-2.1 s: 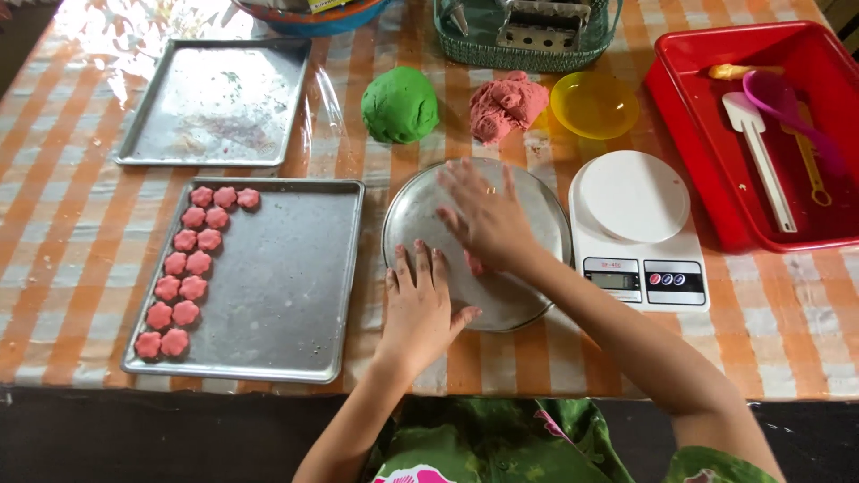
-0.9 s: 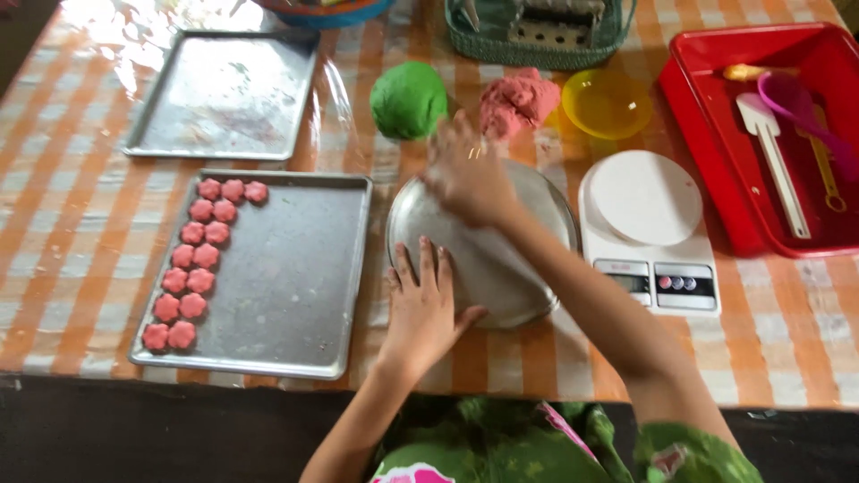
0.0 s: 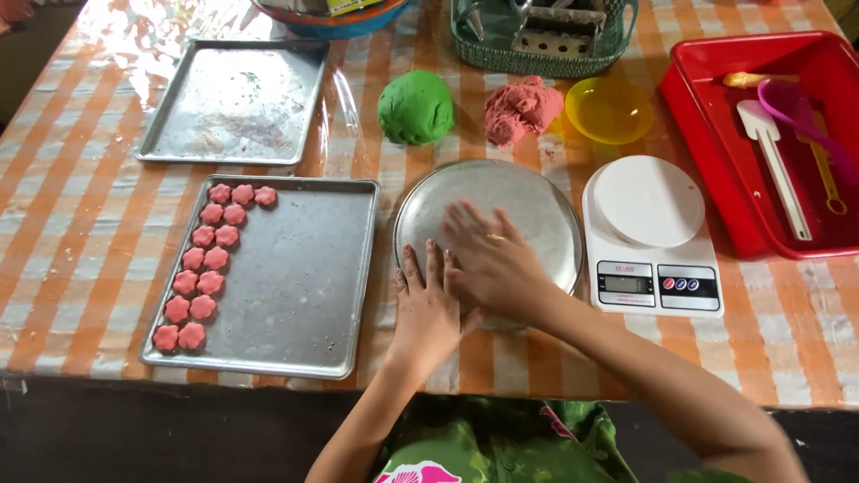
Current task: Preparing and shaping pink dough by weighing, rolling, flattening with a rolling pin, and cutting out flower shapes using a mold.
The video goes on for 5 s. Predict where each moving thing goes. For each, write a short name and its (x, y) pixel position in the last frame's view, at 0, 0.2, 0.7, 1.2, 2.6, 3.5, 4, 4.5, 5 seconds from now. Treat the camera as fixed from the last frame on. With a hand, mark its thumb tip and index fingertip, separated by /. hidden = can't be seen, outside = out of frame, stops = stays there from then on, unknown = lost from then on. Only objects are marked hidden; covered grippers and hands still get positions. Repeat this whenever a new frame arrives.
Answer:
small smooth pink dough piece: hidden (519, 222) (497, 250) hidden hidden (505, 229) (520, 233) hidden hidden
left hand: (487, 315)/(447, 255) (493, 312)/(449, 256) (491, 311)/(449, 255) (485, 310)/(448, 256) (490, 322)/(454, 266) (490, 327)/(453, 269) (491, 325)/(454, 269) (479, 332)/(451, 267) (488, 330)/(454, 270)
right hand: (449, 267)/(444, 222) (505, 202)/(506, 167) (493, 246)/(489, 215) (436, 273)/(434, 223) (477, 266)/(466, 224) (458, 197)/(466, 171) (489, 203)/(501, 159) (460, 341)/(449, 270) (438, 291)/(425, 242)

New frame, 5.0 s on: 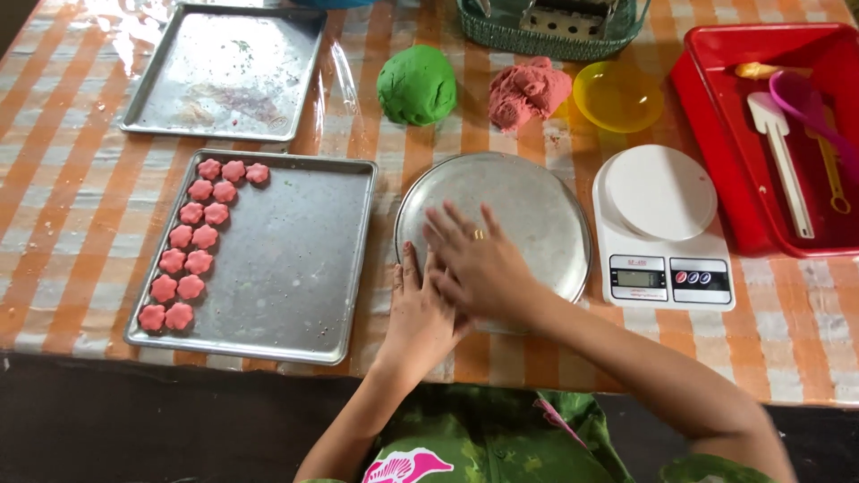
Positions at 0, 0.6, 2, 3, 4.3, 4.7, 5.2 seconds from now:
small smooth pink dough piece: hidden (489, 244) (484, 209) hidden hidden hidden (488, 217)
right hand: (436, 278)/(424, 227) (450, 210)/(450, 183) (422, 145)/(433, 103) (460, 245)/(440, 204) (472, 279)/(462, 231) (438, 262)/(431, 216) (449, 189)/(438, 159)

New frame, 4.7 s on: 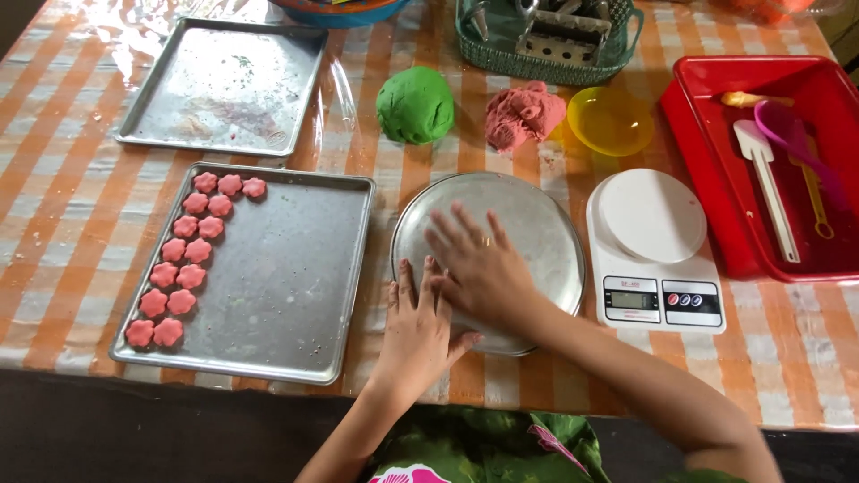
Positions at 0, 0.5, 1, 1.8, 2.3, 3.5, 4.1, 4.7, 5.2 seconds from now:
small smooth pink dough piece: hidden (484, 234) (512, 220) (511, 204) hidden hidden (499, 243) (499, 243) (493, 239)
steel rolling pin: hidden hidden hidden hidden hidden hidden hidden (539, 199) (497, 238)
left hand: (484, 332)/(448, 272) (484, 332)/(450, 273) (483, 333)/(448, 273) (481, 331)/(447, 271) (476, 327)/(439, 271) (485, 329)/(450, 269) (482, 334)/(449, 269) (464, 310)/(440, 238) (448, 252)/(450, 221)
right hand: (435, 278)/(429, 232) (447, 205)/(436, 175) (485, 176)/(503, 146) (489, 157)/(508, 116) (449, 295)/(446, 232) (455, 224)/(453, 190) (764, 220)/(742, 220) (635, 240)/(633, 222) (550, 253)/(553, 230)

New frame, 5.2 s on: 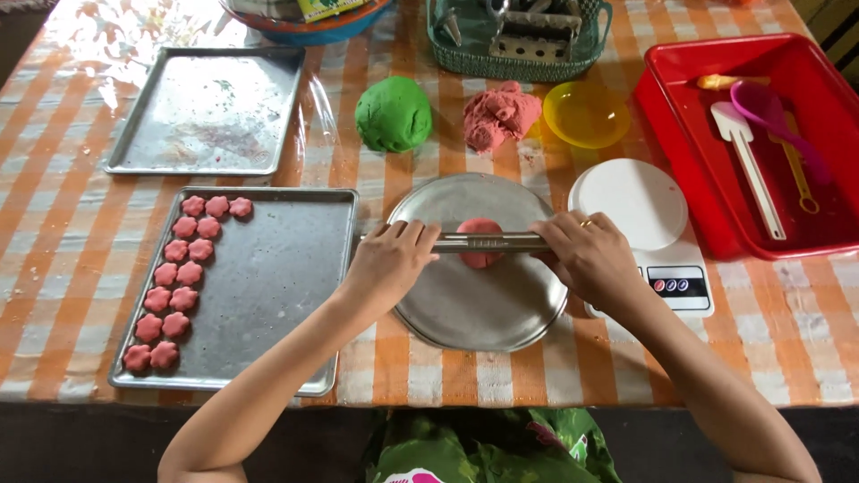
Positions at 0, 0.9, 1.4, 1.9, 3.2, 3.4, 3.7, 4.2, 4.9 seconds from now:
small smooth pink dough piece: (479, 243) (480, 241) (480, 240) (477, 220) (475, 217) (477, 216) (477, 216) (476, 213) (477, 209)
steel rolling pin: (483, 241) (481, 233) (483, 250) (478, 218) (482, 227) (484, 242) (480, 218) (476, 191) (476, 195)
round metal plate: (476, 262) (476, 262) (476, 262) (475, 238) (470, 234) (472, 232) stops
left hand: (436, 259)/(435, 228) (434, 250)/(439, 214) (421, 268)/(441, 248) (450, 217)/(433, 199) (445, 249)/(441, 205) (445, 274)/(444, 227) (453, 224)/(439, 197) (448, 161)/(445, 125) (444, 176)/(450, 147)
right hand: (537, 252)/(537, 229) (535, 236)/(534, 217) (538, 256)/(536, 244) (505, 206)/(517, 177) (512, 235)/(517, 191) (514, 257)/(520, 209) (502, 215)/(510, 172) (492, 155)/(504, 114) (493, 172)/(509, 126)

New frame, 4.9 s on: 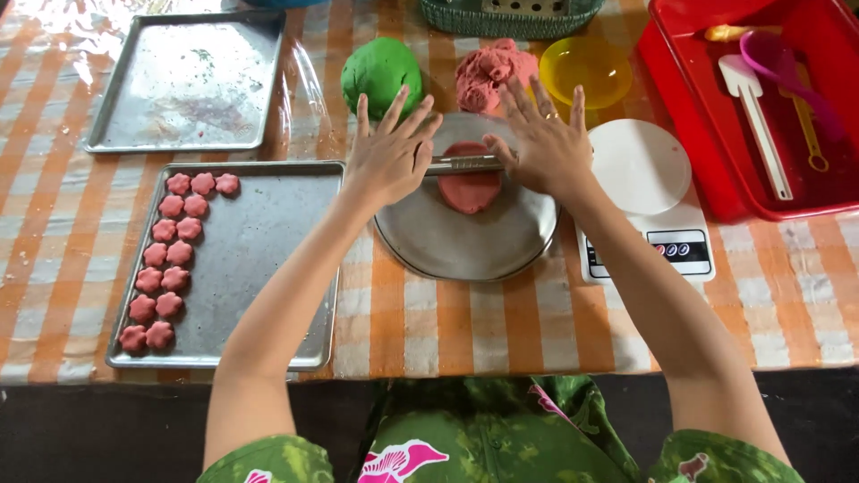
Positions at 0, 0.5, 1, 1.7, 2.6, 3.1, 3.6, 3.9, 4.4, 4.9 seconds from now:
small smooth pink dough piece: (470, 178) (470, 180) (468, 179) (465, 210) (459, 178) stops
steel rolling pin: (468, 164) (473, 201) (474, 207) (469, 242) (462, 170) (459, 163) (463, 195) (467, 205) (463, 166) (462, 171)
round metal plate: (466, 196) (465, 200) (466, 198) (455, 232) (456, 194) (457, 193) (453, 195) (456, 197) (456, 194) (454, 190)
left hand: (434, 144)/(441, 113) (432, 225)/(437, 182) (424, 236)/(418, 177) (443, 236)/(442, 189) (412, 113)/(420, 82) (410, 88)/(419, 77) (439, 167)/(430, 142) (442, 191)/(438, 149) (428, 111)/(421, 77) (441, 203)/(422, 155)
right hand: (485, 138)/(501, 88) (499, 221)/(510, 171) (531, 225)/(521, 157) (493, 224)/(512, 174) (491, 106)/(508, 58) (500, 95)/(509, 71) (497, 172)/(503, 148) (503, 195)/(515, 145) (491, 121)/(504, 61) (493, 195)/(508, 146)

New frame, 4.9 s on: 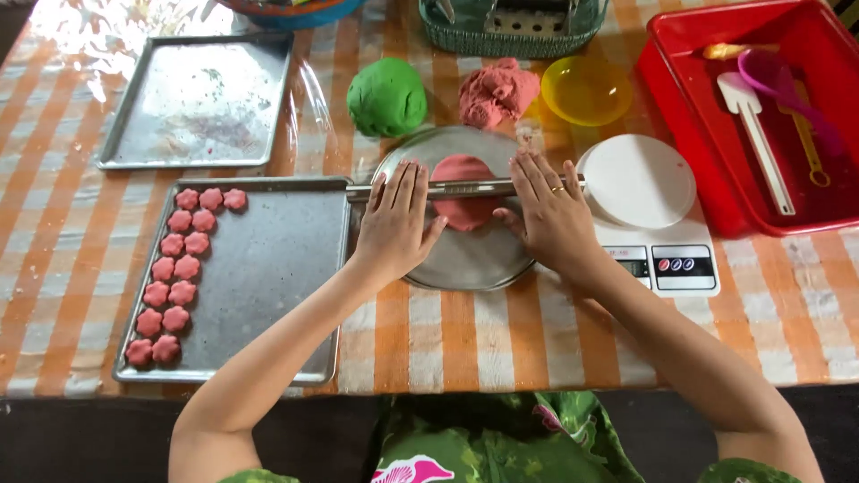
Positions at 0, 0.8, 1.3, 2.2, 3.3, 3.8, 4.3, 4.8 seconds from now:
small smooth pink dough piece: (463, 192) (463, 191) (464, 198) (463, 200) (467, 222) stops
steel rolling pin: (466, 188) (465, 149) (466, 168) (465, 183) (467, 216) (469, 225) (468, 237) (468, 251)
round metal plate: (458, 207) (460, 206) (462, 215) (460, 217) (457, 241) stops
left hand: (445, 219)/(426, 172) (444, 121)/(436, 84) (449, 161)/(436, 121) (448, 223)/(429, 171) (444, 315)/(434, 214) (439, 326)/(434, 225) (437, 324)/(431, 228) (438, 321)/(431, 252)
right hand: (496, 211)/(511, 163) (483, 117)/(501, 68) (488, 151)/(495, 114) (500, 185)/(507, 149) (497, 276)/(512, 195) (512, 322)/(516, 218) (513, 321)/(517, 219) (515, 316)/(522, 236)

